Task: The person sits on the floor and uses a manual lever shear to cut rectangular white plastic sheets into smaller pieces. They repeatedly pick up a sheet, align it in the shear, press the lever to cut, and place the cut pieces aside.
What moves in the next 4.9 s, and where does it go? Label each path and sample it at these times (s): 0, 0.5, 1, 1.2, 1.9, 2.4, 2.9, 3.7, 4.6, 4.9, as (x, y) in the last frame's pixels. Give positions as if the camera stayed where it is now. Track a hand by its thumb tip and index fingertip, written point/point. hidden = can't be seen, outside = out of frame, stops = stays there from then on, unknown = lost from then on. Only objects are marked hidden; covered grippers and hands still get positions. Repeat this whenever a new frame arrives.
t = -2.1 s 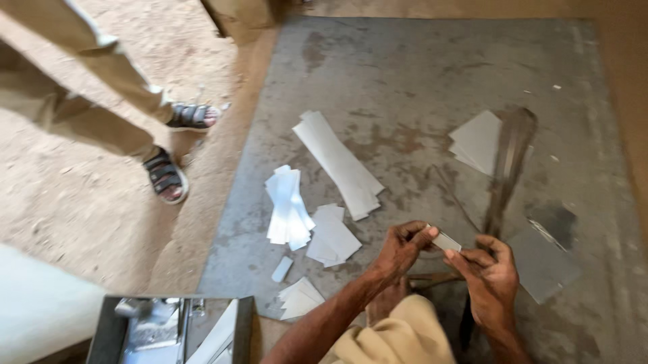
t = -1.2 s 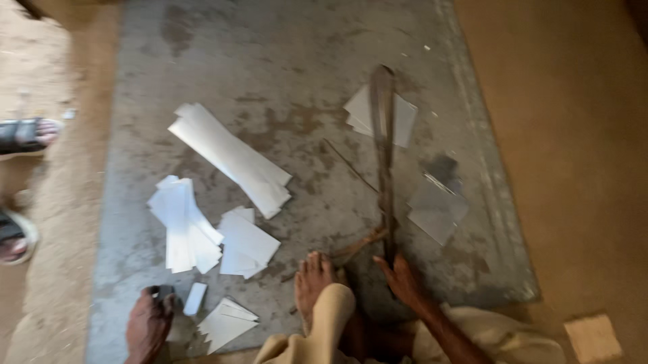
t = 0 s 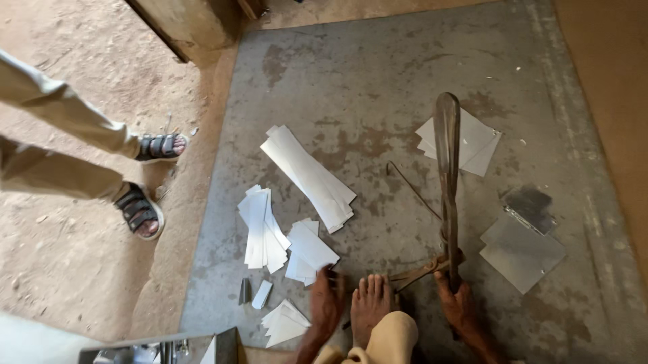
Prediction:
rectangular white sheets: (313, 251) (311, 244) (307, 238) (316, 233) (378, 245) (371, 252) (370, 243) (421, 218) (441, 199) (441, 199)
left hand: (339, 274)/(328, 265) (324, 242)/(290, 252) (324, 243)/(297, 240) (322, 235)/(314, 230) (325, 247)/(297, 255) (333, 266)/(299, 262) (357, 236)/(372, 240) (412, 234)/(408, 221) (412, 210)/(396, 178) (413, 200)/(397, 184)
right hand: (430, 271)/(442, 290) (431, 249)/(440, 249) (417, 255)/(420, 256) (395, 253)/(399, 238) (388, 239)/(390, 228) (382, 247)/(385, 238) (384, 237)/(388, 226) (422, 261)/(443, 187) (476, 235)/(484, 191) (472, 236)/(481, 195)

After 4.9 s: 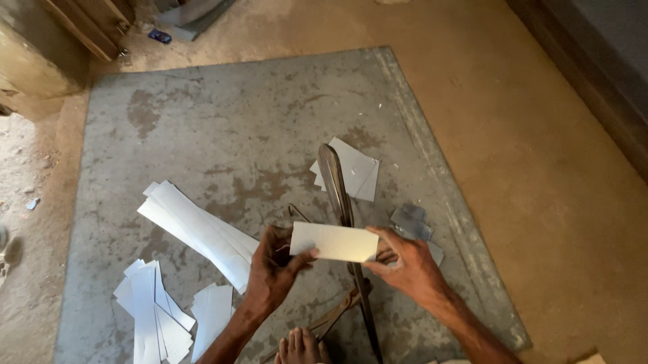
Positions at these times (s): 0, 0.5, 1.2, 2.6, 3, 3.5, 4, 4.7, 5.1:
large iron lever shear: (352, 253) (352, 253) (354, 248) (361, 254) (361, 253) (362, 256) (361, 257) (366, 249) (368, 249)
rectangular white sheets: (334, 243) (341, 217) (293, 125) (337, 178) (337, 179) (340, 177) (339, 175) (331, 174) (331, 174)
left hand: (310, 249)/(293, 234) (327, 207)/(327, 215) (271, 131)/(279, 129) (317, 171)/(322, 169) (320, 172)/(323, 172) (324, 168)/(327, 168) (325, 168)/(328, 168) (316, 190)/(325, 193) (319, 190)/(326, 194)
right hand: (367, 268)/(366, 229) (374, 247)/(375, 201) (364, 277)/(376, 266) (377, 349)/(385, 328) (381, 356)/(382, 330) (370, 347)/(371, 337) (370, 337)/(369, 331) (373, 344)/(371, 334) (373, 352)/(373, 340)

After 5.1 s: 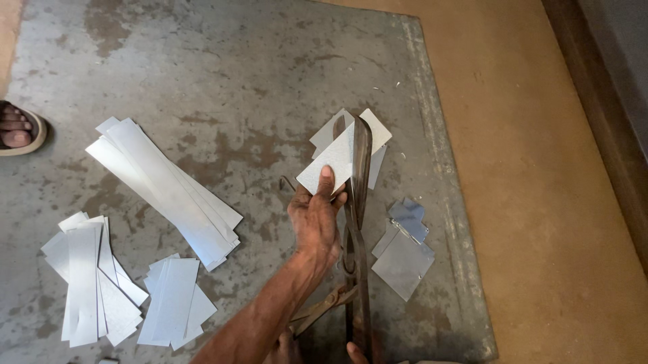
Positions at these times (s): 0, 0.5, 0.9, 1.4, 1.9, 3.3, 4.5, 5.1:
large iron lever shear: (353, 238) (352, 240) (348, 245) (343, 245) (341, 240) (359, 269) (347, 232) (345, 237)
rectangular white sheets: (344, 153) (345, 154) (345, 153) (344, 164) (342, 164) (349, 234) (303, 68) (344, 151)
left hand: (328, 170)/(333, 175) (329, 170)/(331, 173) (329, 176)/(331, 176) (329, 184)/(330, 188) (327, 180)/(328, 183) (322, 227)/(321, 219) (279, 72)/(284, 72) (328, 142)/(327, 140)
right hand: (343, 346)/(343, 332) (342, 348)/(342, 333) (345, 341)/(346, 324) (348, 343)/(350, 325) (347, 342)/(350, 323) (371, 262)/(387, 195) (345, 281)/(367, 256) (349, 340)/(355, 322)

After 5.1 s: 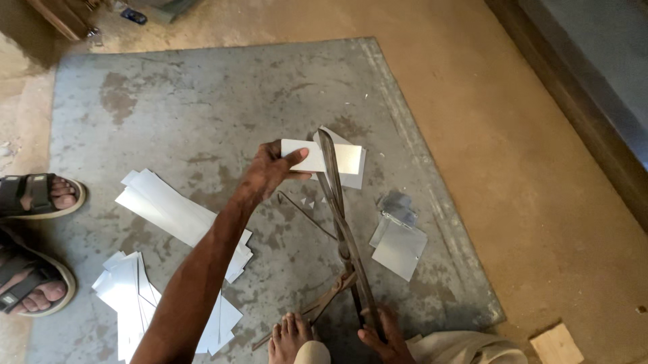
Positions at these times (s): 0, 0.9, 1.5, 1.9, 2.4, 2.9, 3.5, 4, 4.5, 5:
rectangular white sheets: (321, 157) (330, 163) (329, 161) (330, 167) (321, 166) (321, 164) (321, 164) (320, 163) (322, 173) (319, 162)
left hand: (306, 152)/(307, 151) (315, 154)/(316, 154) (315, 152)/(316, 150) (316, 158)/(314, 158) (303, 166)/(306, 166) (306, 179)/(307, 183) (306, 178)/(306, 184) (306, 177)/(305, 180) (309, 188)/(310, 188) (298, 177)/(300, 179)
right hand: (362, 320)/(365, 306) (354, 322)/(356, 321) (353, 314)/(353, 308) (351, 314)/(354, 302) (367, 328)/(374, 316) (359, 325)/(363, 310) (355, 322)/(354, 316) (347, 301)/(351, 302) (350, 314)/(348, 306) (354, 323)/(356, 311)

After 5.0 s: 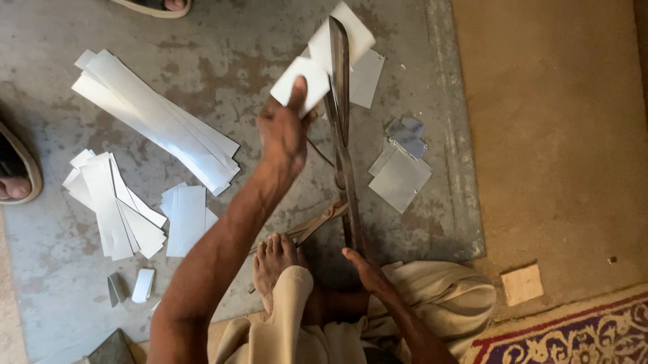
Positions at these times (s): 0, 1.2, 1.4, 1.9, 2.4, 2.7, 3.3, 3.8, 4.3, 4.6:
rectangular white sheets: (323, 61) (329, 170) (313, 149) (294, 97) (296, 99) (294, 90) (290, 92) (289, 96) stops
left hand: (295, 78)/(297, 80) (329, 171)/(326, 154) (319, 139)/(318, 130) (301, 83)/(297, 83) (306, 89)/(298, 79) (305, 84)/(298, 81) (305, 90)/(301, 89) (308, 96)/(305, 90) (305, 104)/(309, 93) (308, 106)/(313, 97)
right hand: (340, 243)/(344, 230) (337, 189)/(330, 148) (341, 204)/(364, 163) (351, 251)/(352, 244) (348, 245)/(347, 233) (342, 237)/(343, 237) (344, 240)/(343, 236) (348, 245)/(346, 237) (354, 251)/(362, 236) (344, 244)/(345, 231)

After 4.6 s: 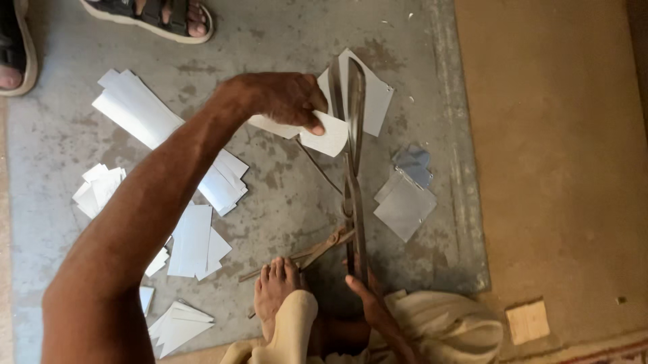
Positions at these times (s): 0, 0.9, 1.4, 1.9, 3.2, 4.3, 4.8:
rectangular white sheets: (301, 125) (339, 222) (317, 175) (308, 131) (304, 123) (301, 134) (297, 152)
left hand: (323, 136)/(327, 126) (338, 207)/(309, 181) (327, 175)/(322, 157) (322, 120)/(314, 119) (326, 124)/(323, 121) (326, 145)/(328, 135) (325, 158)/(325, 144)
right hand: (348, 270)/(349, 257) (345, 254)/(373, 227) (347, 260)/(371, 237) (355, 281)/(356, 272) (349, 276)/(349, 266) (357, 288)/(359, 312) (359, 266)/(364, 270)

